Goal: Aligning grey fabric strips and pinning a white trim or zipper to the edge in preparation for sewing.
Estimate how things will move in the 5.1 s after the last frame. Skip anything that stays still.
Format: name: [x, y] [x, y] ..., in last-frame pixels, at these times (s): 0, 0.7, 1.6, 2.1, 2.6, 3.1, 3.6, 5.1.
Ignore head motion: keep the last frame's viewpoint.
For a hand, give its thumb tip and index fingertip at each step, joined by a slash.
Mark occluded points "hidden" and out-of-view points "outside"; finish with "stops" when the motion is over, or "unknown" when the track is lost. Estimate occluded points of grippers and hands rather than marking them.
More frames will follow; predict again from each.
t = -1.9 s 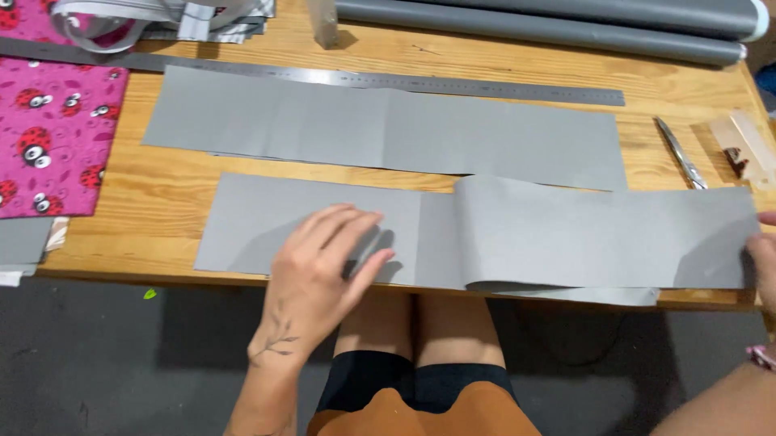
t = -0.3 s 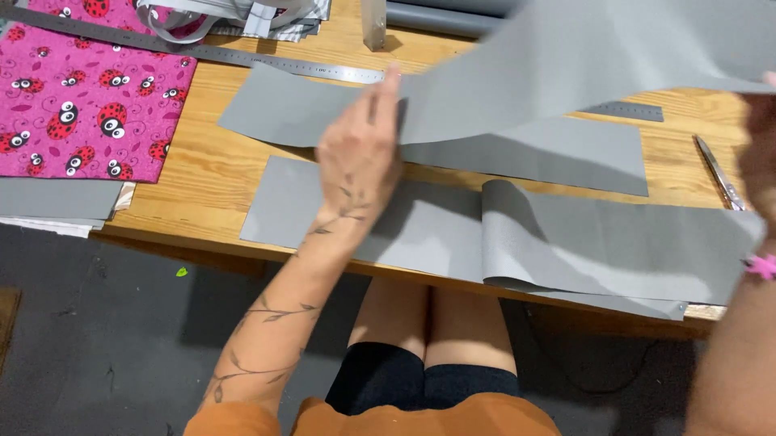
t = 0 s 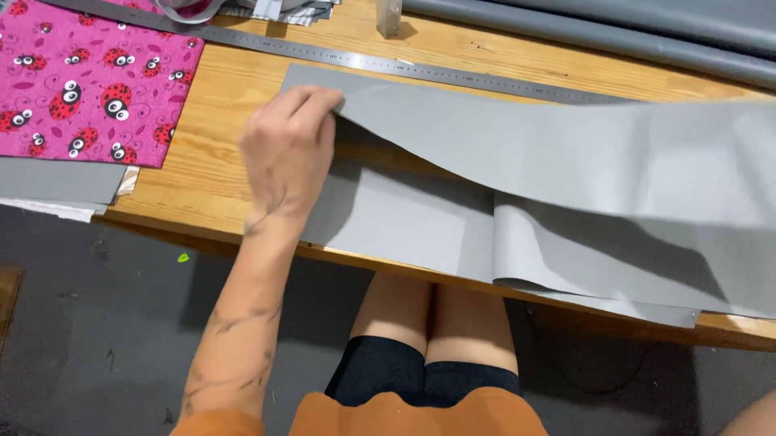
long grey fabric strip: [582, 160] [501, 215] [442, 231] [447, 236] [417, 232] [402, 223] [402, 220] [445, 224]
left hand: [324, 111]/[344, 103] [322, 224]/[339, 219] [302, 223]/[313, 227] [336, 240]/[317, 229] [386, 238]/[341, 174] [376, 229]/[330, 174] [379, 230]/[331, 172] [397, 243]/[347, 171]

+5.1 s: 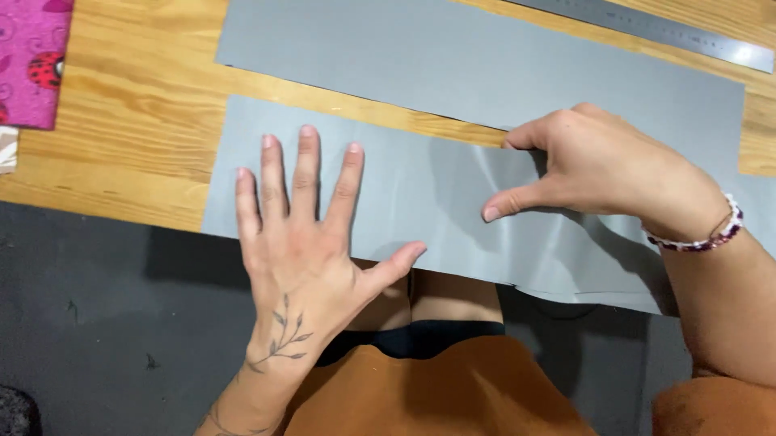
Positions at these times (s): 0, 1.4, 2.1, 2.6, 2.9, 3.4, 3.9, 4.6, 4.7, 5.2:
long grey fabric strip: [509, 236] [504, 222] [504, 226] [500, 223] [498, 220] [502, 220] [505, 226] [487, 228] [495, 226] [499, 222]
left hand: [425, 242]/[355, 142] [420, 248]/[379, 135] [434, 257]/[378, 137] [442, 271]/[380, 134] [430, 264]/[380, 144] [423, 261]/[379, 150] [422, 272]/[366, 157] [424, 269]/[370, 153] stops
right hand: [481, 220]/[541, 190] [487, 215]/[538, 198] [486, 221]/[556, 201] [489, 200]/[553, 202] [493, 201]/[554, 193] [495, 201]/[559, 196] [518, 193]/[582, 172] [512, 179]/[560, 156] [527, 119]/[548, 112] outside

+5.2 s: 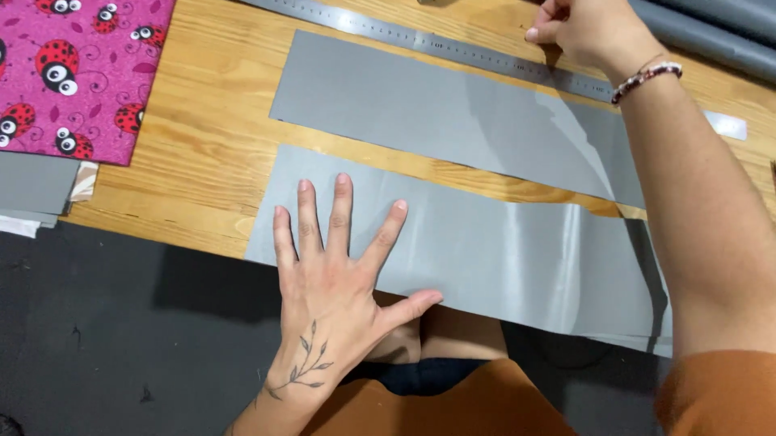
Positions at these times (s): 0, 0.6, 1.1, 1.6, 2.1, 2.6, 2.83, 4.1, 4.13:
long grey fabric strip: [509, 260] [499, 269] [482, 278] [459, 278] [439, 272] [437, 276] [443, 265] [424, 255] [424, 255]
sewing pin: hidden hidden hidden hidden hidden [202, 222] [242, 157] [254, 151] [254, 151]
left hand: [444, 297]/[404, 197] [443, 301]/[397, 196] [434, 302]/[391, 203] [435, 307]/[330, 192] [427, 302]/[330, 197] [414, 286]/[329, 198] [423, 283]/[333, 192] [401, 251]/[326, 190] [401, 251]/[326, 190]
right hand: [529, 34]/[539, 42] [543, 28]/[538, 32] [346, 126]/[348, 127] [249, 172]/[245, 166] [234, 228]/[238, 225] [248, 190]/[247, 199] [294, 125]/[274, 140] [308, 120]/[284, 141] [308, 120]/[284, 141]

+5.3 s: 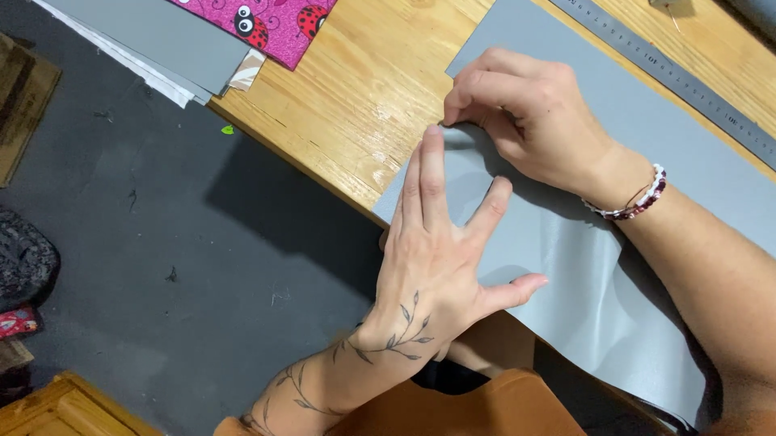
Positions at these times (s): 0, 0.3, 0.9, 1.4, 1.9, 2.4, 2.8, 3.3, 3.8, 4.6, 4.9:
long grey fabric strip: [594, 297] [596, 293] [597, 298] [601, 298] [607, 295] [615, 318] [604, 315] [599, 329] [589, 321] [583, 326] [580, 327]
sewing pin: hidden hidden hidden hidden [494, 101] [464, 125] [435, 149] [387, 186] [393, 181] stops
left hand: [543, 275]/[504, 183] [542, 277]/[505, 186] [545, 274]/[505, 186] [543, 278]/[506, 185] [538, 284]/[507, 177] [540, 279]/[507, 179] [514, 330]/[463, 220] [466, 313]/[457, 235] [451, 304]/[432, 224] [437, 299]/[416, 229] [437, 301]/[416, 234]
right hand: [478, 96]/[455, 115] [459, 110]/[446, 119] [448, 141]/[451, 125] [487, 82]/[491, 88] [505, 94]/[515, 100] [481, 122]/[453, 117] [519, 133]/[450, 127] [400, 172]/[400, 166] [406, 174]/[406, 171] [437, 157]/[408, 173] [415, 162]/[407, 173]

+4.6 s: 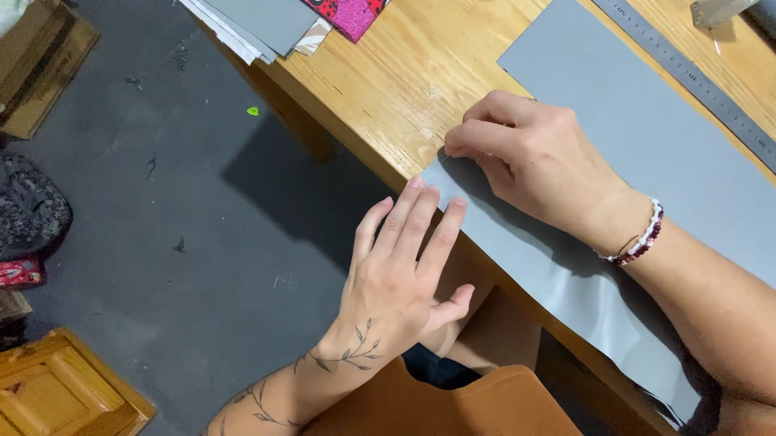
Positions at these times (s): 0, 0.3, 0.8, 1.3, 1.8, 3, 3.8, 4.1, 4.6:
long grey fabric strip: [612, 309] [611, 308] [613, 308] [610, 311] [610, 315] [660, 354] [677, 368] [611, 314] [666, 346]
sewing pin: [445, 154] [444, 157] [442, 160] [435, 165] [433, 165] hidden hidden hidden hidden
left hand: [465, 277]/[459, 202] [467, 277]/[460, 206] [467, 277]/[461, 205] [462, 276]/[460, 205] [458, 276]/[459, 206] [485, 297]/[512, 286] [466, 244]/[420, 177] [425, 202]/[384, 194] [438, 192]/[428, 198]
right hand: [483, 140]/[455, 151] [464, 141]/[454, 150] [457, 147]/[451, 154] [450, 150]/[446, 163] [454, 154]/[445, 160] [566, 186]/[561, 209] [732, 295]/[754, 245] outside outside

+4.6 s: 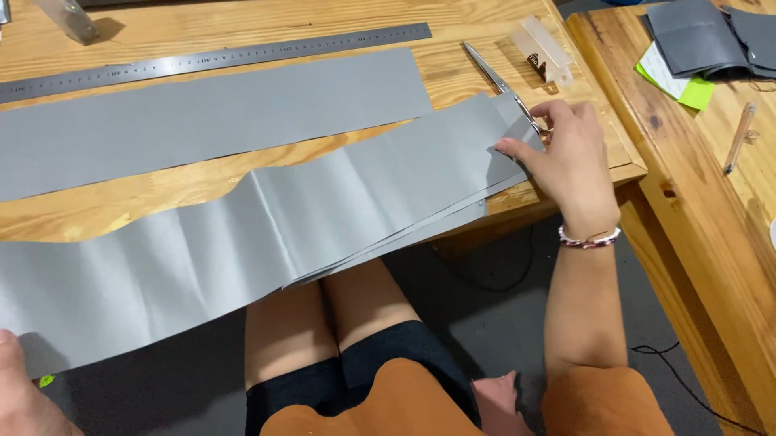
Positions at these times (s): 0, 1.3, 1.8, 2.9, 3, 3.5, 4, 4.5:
long grey fabric strip: [273, 228] [219, 258] [249, 424] outside outside [211, 279] [127, 311] [118, 194]
folded grey fabric strip: [424, 226] [305, 270] outside outside outside outside [268, 308] hidden
left hand: [10, 332]/[31, 337] [60, 339]/outside [119, 330]/[88, 327] [6, 360]/[54, 282] outside/[85, 279] outside/[208, 402] unknown
right hand: [496, 146]/[532, 117] [421, 204]/[429, 161] [356, 269]/[365, 267] outside outside [127, 2]/outside [196, 183]/[168, 133] [228, 211]/[155, 153]

